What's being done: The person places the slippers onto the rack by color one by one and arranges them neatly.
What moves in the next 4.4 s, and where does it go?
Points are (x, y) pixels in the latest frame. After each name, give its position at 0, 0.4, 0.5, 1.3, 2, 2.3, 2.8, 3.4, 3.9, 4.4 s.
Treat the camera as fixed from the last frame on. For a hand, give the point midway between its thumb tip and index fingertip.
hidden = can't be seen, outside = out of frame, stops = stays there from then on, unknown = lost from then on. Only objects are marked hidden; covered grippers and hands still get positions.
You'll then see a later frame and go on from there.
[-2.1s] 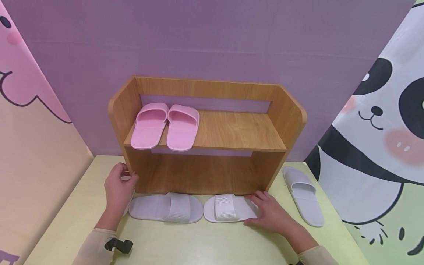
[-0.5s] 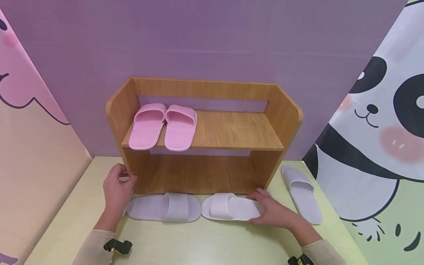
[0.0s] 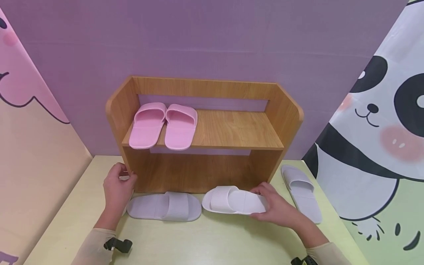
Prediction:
white slipper: (234, 201) (236, 190) (236, 187) (244, 165) (248, 141) (253, 130) (253, 128) (255, 127) (253, 129) (257, 128)
right hand: (257, 202) (260, 195) (261, 194) (270, 176) (270, 155) (271, 144) (270, 139) stops

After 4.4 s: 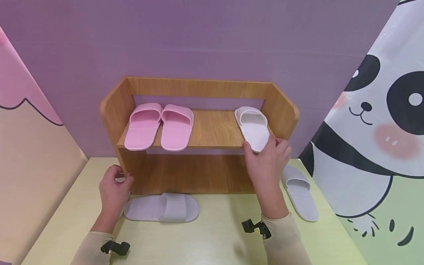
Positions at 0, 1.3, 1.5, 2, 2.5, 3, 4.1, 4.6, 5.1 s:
left hand: (140, 172) (140, 172) (140, 172) (140, 172) (140, 172) (140, 172) (135, 177) (129, 193) (129, 199)
right hand: (264, 139) (272, 151) (275, 154) (282, 163) (276, 164) stops

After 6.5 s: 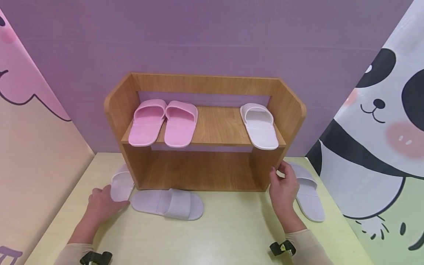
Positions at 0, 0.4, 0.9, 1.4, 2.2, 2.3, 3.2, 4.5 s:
white slipper: (122, 183) (117, 176) (111, 163) (106, 154) (95, 147) (94, 147) (103, 148) (164, 143)
left hand: (130, 192) (126, 188) (122, 177) (120, 169) (116, 165) (115, 165) (122, 168) (168, 164)

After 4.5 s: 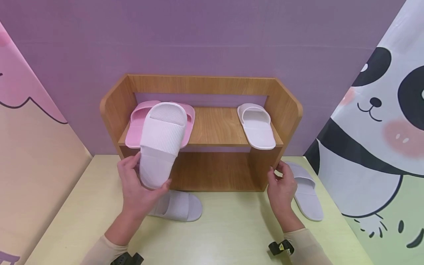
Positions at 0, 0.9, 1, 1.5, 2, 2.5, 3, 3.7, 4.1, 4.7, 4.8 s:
white slipper: (161, 144) (196, 134) (199, 133) (208, 124) (216, 119) (220, 119) (221, 122) (224, 124) stops
left hand: (165, 165) (195, 153) (198, 151) (208, 141) (219, 135) (223, 136) (226, 134) (231, 140) (233, 144) stops

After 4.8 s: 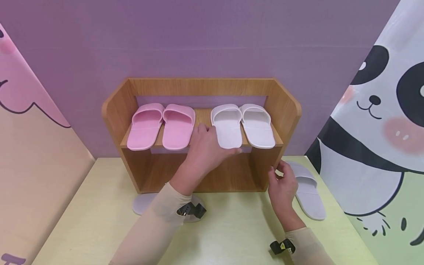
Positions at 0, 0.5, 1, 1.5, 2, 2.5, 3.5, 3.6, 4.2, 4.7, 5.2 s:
left hand: (235, 144) (236, 143) (236, 143) (226, 149) (206, 182) (182, 199) (166, 203) (165, 203) (164, 204) (163, 207) (165, 209)

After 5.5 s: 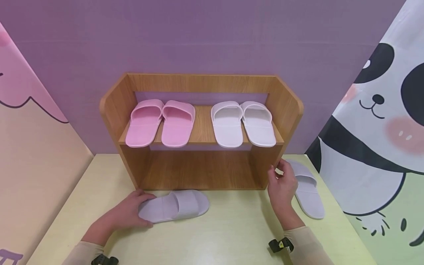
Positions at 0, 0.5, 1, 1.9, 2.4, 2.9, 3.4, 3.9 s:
pale lavender slipper: (174, 206) (175, 205) (178, 196) (179, 177) (177, 172) (182, 169) stops
left hand: (165, 208) (166, 209) (169, 202) (176, 190) (178, 185) (184, 180) (185, 178) (188, 181)

